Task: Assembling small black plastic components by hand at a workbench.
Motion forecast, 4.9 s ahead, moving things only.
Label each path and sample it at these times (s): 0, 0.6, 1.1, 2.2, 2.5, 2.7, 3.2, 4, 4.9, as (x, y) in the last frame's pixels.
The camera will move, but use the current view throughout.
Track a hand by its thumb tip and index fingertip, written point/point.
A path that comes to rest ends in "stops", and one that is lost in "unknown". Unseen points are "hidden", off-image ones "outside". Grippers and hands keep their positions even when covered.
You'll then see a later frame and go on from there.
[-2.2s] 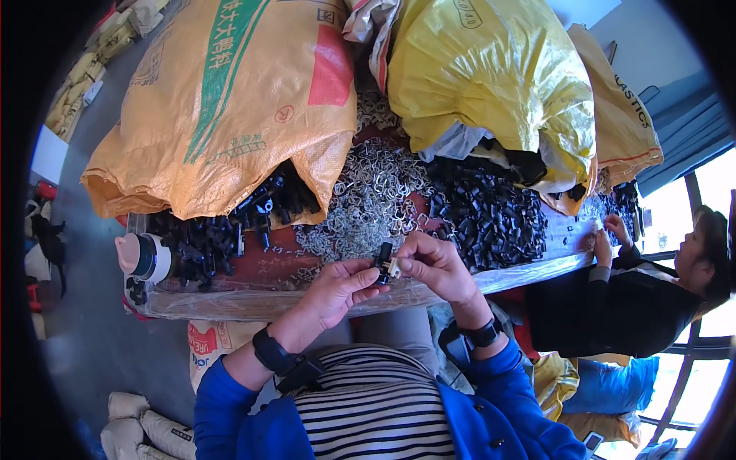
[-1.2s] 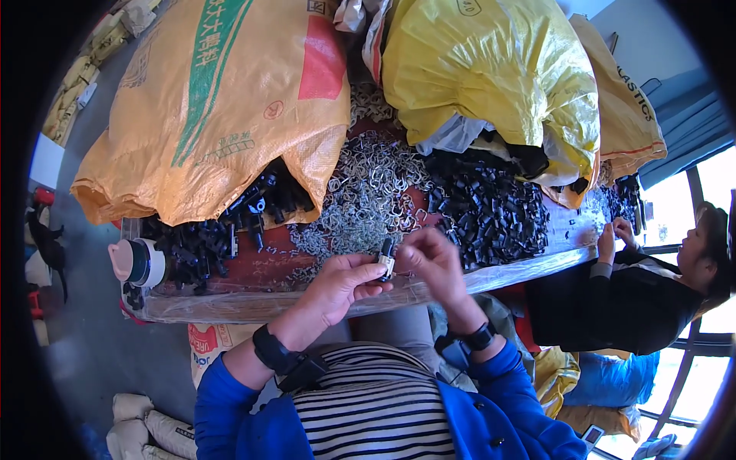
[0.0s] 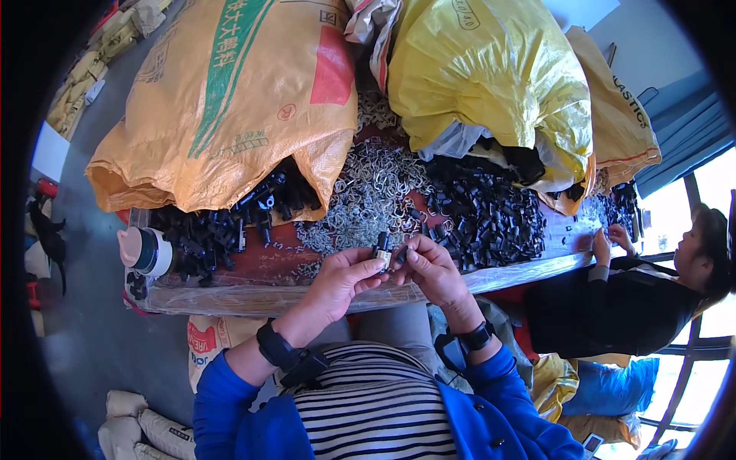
black plastic insert: (382, 248) (389, 257) (403, 274) (372, 237) (394, 253) (407, 268) (396, 261) (389, 287) hidden
small metal locking plate: (383, 260) (387, 267) (399, 276) (371, 248) (386, 259) (395, 269) hidden hidden hidden
small black plastic button: (400, 258) (394, 281) (406, 278) hidden hidden hidden hidden hidden hidden
black plastic tubular housing: hidden hidden hidden (482, 153) (473, 241) (439, 268) (452, 255) (418, 294) (414, 315)
left hand: (378, 259)/(383, 256) (381, 269)/(386, 262) (397, 279)/(406, 274) (365, 241)/(370, 238) (381, 253)/(389, 246) (395, 269)/(402, 260) (382, 260)/(389, 253) (395, 287)/(394, 280) (402, 299)/(401, 275)
right hand: (411, 252)/(406, 250) (398, 284)/(395, 282) (401, 287)/(408, 272) (470, 150)/(478, 138) (464, 253)/(467, 234) (436, 289)/(438, 261) (459, 271)/(451, 239) (408, 311)/(406, 277) (409, 350)/(388, 279)

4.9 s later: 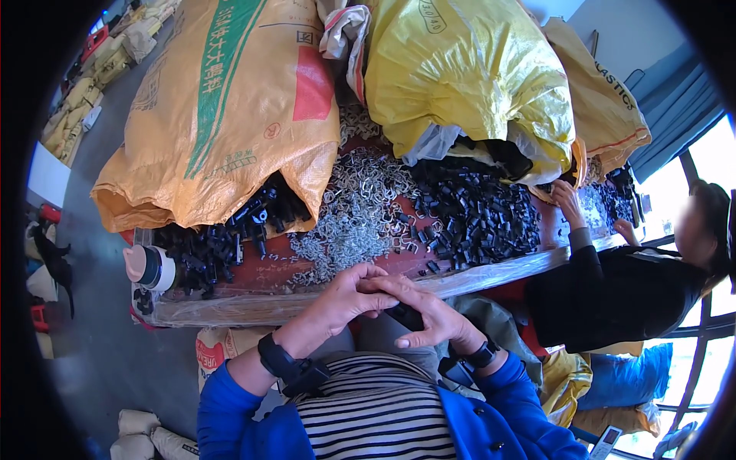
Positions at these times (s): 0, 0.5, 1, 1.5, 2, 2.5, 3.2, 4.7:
black plastic tubular housing: (405, 315) (403, 294) (413, 303) (448, 329) (387, 325) hidden hidden hidden
black plastic insert: hidden hidden hidden hidden hidden (263, 212) (261, 231) (351, 276)
left hand: (393, 301)/(391, 278) (398, 302)/(400, 266) (402, 306)/(403, 273) (382, 264)/(379, 246) (388, 278)/(401, 241) (274, 229)/(265, 204) (254, 215)/(259, 210) (367, 283)/(365, 273)
right hand: (399, 349)/(376, 281) (415, 299)/(387, 265) (434, 300)/(399, 276) (471, 318)/(442, 304) (391, 330)/(376, 303) (480, 325)/(483, 313) (419, 240)/(416, 235) (375, 274)/(374, 266)

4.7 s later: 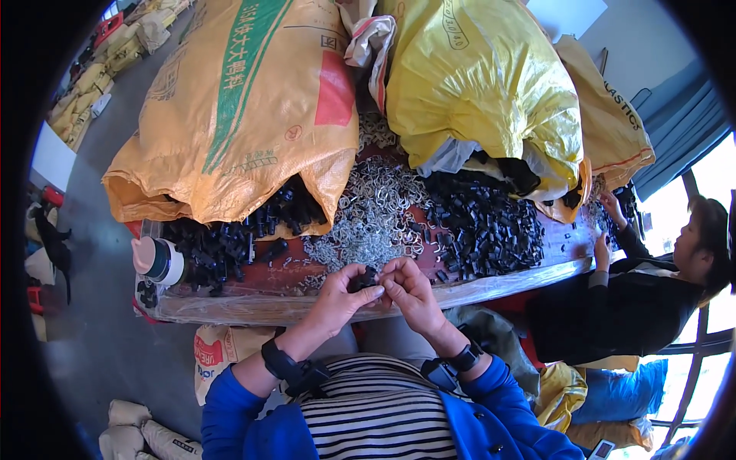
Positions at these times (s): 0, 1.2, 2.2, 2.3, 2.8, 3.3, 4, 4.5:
black plastic insert: (363, 281) (378, 272) (377, 270) (373, 266) (346, 231) (361, 243) (373, 242) (382, 268)
left hand: (378, 288)/(377, 278) (367, 267)/(383, 268) (367, 275)/(379, 273) (362, 270)/(375, 268) (335, 232)/(341, 235) (348, 246)/(357, 244) (361, 249)/(370, 243) (366, 270)/(379, 263)
right hand: (387, 279)/(386, 271) (389, 285)/(391, 279) (385, 275)/(387, 269) (385, 266)/(387, 259) (391, 201)/(395, 198) (402, 242)/(402, 247) (391, 254)/(390, 259) (392, 275)/(398, 274)

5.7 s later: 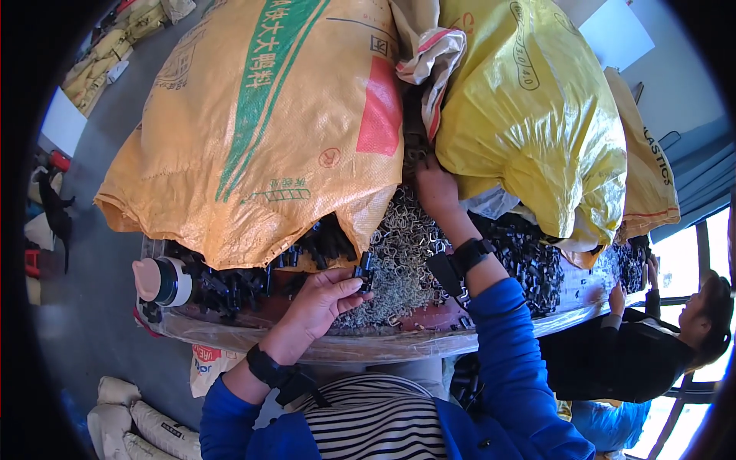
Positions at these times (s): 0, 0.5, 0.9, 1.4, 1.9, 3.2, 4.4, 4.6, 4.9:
black plastic insert: (365, 274) (381, 282) (421, 304) (416, 295) (414, 323) (423, 320) (422, 302) (423, 308) (437, 326)
small metal locking plate: hidden (448, 223) (432, 310) (427, 302) (422, 324) (427, 318) (418, 310) (421, 317) (435, 335)
small black plastic button: hidden hidden hidden hidden hidden hidden hidden (485, 292) (455, 342)
left hand: (354, 281)/(363, 276) (369, 292)/(377, 289) (409, 311)/(418, 304) (405, 304)/(412, 295) (408, 319)/(417, 314) (413, 314)/(417, 319) (413, 307)/(418, 307) (416, 315)/(420, 312) (430, 335)/(433, 328)
right hand: (421, 179)/(421, 167) (445, 218)/(444, 212) (445, 300)/(434, 294) (439, 295)/(432, 290) (432, 321)/(427, 316) (435, 316)/(433, 312) (484, 271)/(491, 274) (489, 286)/(489, 291) (467, 340)/(464, 341)

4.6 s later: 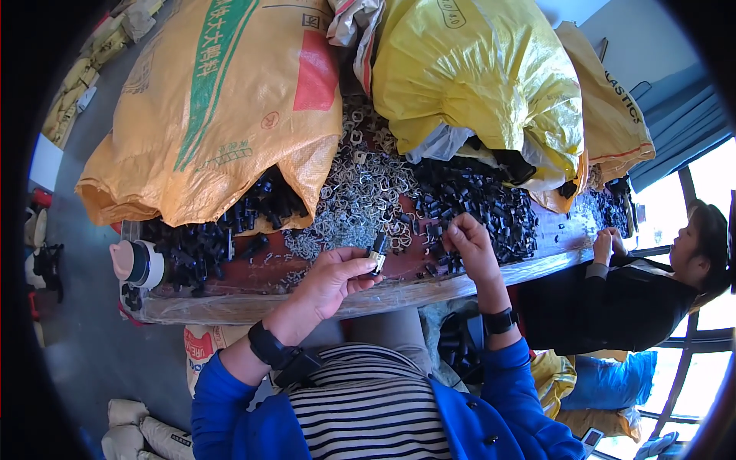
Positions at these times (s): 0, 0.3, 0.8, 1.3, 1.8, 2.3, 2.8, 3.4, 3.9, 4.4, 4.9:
black plastic insert: (377, 253) (392, 268) (387, 268) (396, 255) (372, 236) (353, 246) (364, 245) (367, 264) (359, 276) (363, 262) hidden
small metal locking plate: (376, 262) (391, 278) (386, 264) (390, 261) (368, 243) (349, 254) (361, 254) (363, 262) hidden hidden hidden
small black plastic button: (446, 235) (415, 284) (393, 266) hidden hidden hidden hidden hidden hidden hidden hidden
black plastic tubular housing: hidden hidden hidden hidden hidden hidden (476, 193) (392, 266) (376, 281) (387, 272) (400, 294)
left hand: (370, 260)/(376, 259) (385, 278)/(390, 272) (380, 267)/(388, 264) (383, 254)/(394, 260) (362, 238)/(372, 241) (341, 251)/(349, 242) (352, 250)/(358, 246) (364, 264)/(370, 257) (365, 274)/(369, 266) (371, 259)/(373, 242) (390, 297)/(393, 260)
right hand: (449, 228)/(451, 234) (426, 280)/(425, 283) (391, 272)/(398, 261) (416, 243)/(419, 229) (437, 139)/(441, 121) (446, 147)/(457, 129) (478, 197)/(485, 186) (404, 253)/(387, 244) (383, 263)/(377, 255) (408, 274)/(376, 242) (397, 328)/(379, 266)

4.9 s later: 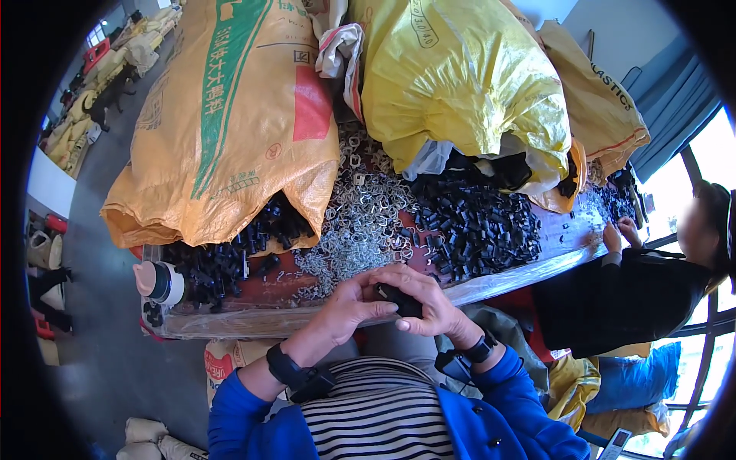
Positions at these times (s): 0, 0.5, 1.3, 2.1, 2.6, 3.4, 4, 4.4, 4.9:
black plastic tubular housing: (401, 301) (414, 311) (386, 321) hidden hidden hidden hidden hidden hidden
black plastic insert: (266, 266) (266, 266) (266, 266) (265, 260) (319, 279) (372, 271) (378, 270) (383, 290) (377, 283)
left hand: (393, 305)/(395, 271) (400, 308)/(397, 276) (383, 268)/(397, 244) (270, 262)/(264, 250) (307, 265)/(321, 265) (360, 270)/(371, 268) (366, 275)/(377, 267) (376, 296)/(386, 288) (368, 287)/(379, 286)
right hand: (398, 332)/(380, 276) (409, 325)/(401, 292) (382, 342)/(372, 312) (482, 328)/(484, 323) (395, 272)/(402, 271) (394, 261)/(391, 261) (385, 282)/(387, 276) (389, 299)/(389, 296) (384, 295)/(383, 287)

